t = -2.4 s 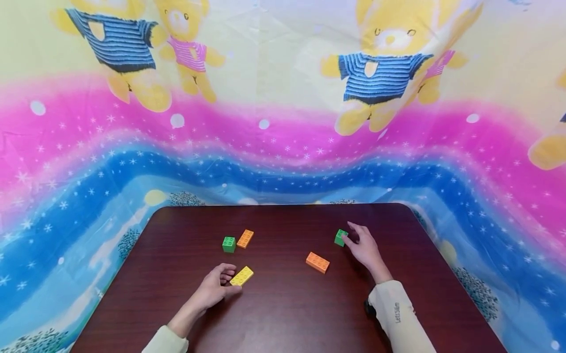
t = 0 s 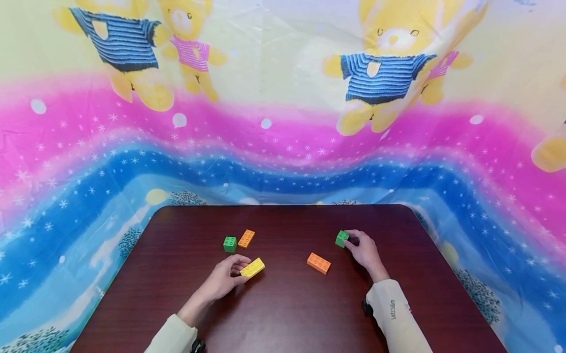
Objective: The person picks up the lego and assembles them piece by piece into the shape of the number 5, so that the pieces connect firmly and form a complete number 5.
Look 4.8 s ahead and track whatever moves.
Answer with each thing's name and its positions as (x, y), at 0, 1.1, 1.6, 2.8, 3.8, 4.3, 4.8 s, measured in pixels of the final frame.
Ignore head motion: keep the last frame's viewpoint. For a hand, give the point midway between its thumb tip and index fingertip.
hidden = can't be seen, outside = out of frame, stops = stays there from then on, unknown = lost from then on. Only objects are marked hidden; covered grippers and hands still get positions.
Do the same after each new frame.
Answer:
flat yellow lego plate: (253, 268) (277, 276) (280, 284) (278, 289) stops
left hand: (251, 272) (276, 277) (279, 285) (273, 290) stops

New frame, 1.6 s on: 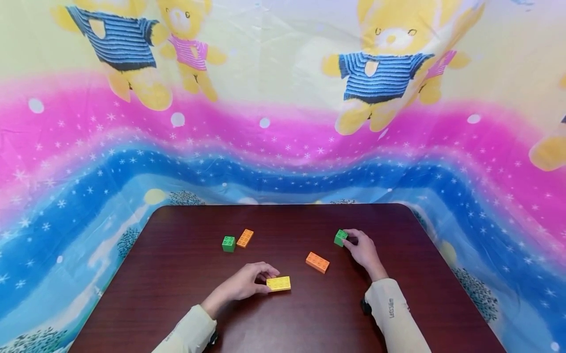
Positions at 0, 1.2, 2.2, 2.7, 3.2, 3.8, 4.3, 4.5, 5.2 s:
green square lego brick: (341, 237) (340, 238) (341, 237) (340, 237) (334, 238) (317, 244) (302, 257) (297, 262) (287, 277)
right hand: (348, 236) (348, 236) (348, 236) (348, 236) (340, 236) (322, 245) (306, 258) (302, 264) (290, 278)

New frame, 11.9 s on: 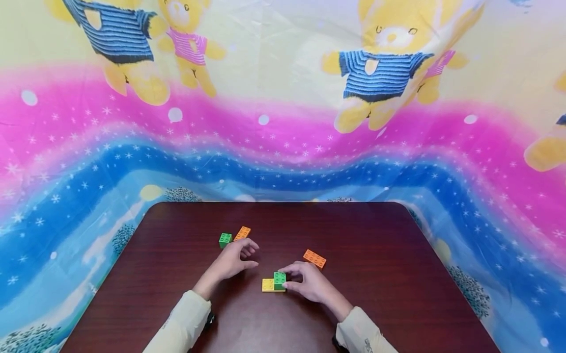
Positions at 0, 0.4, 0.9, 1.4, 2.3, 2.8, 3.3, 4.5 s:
left hand: (260, 257) (262, 257) (269, 286) stops
right hand: (283, 280) (283, 281) (282, 280) (283, 280) (300, 263) (319, 256) (320, 261) (313, 260)

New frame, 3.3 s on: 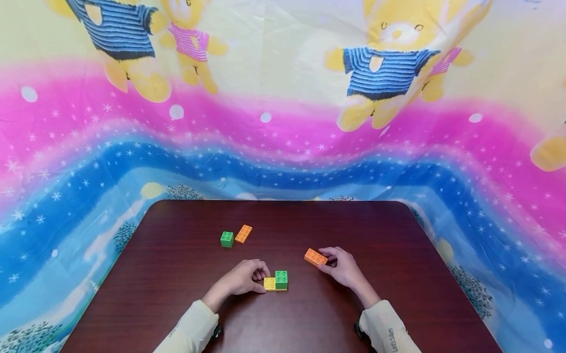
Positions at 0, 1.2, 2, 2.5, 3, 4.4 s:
orange rectangular lego brick: (316, 258) (308, 255) (285, 264) (277, 270) stops
right hand: (322, 260) (315, 259) (293, 266) (284, 272) stops

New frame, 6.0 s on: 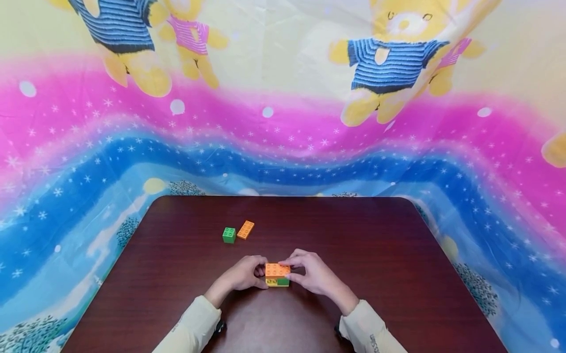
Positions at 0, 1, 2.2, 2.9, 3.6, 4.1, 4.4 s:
left hand: (270, 282) (270, 282) (271, 281) (254, 244) (234, 229) (234, 236) (234, 238)

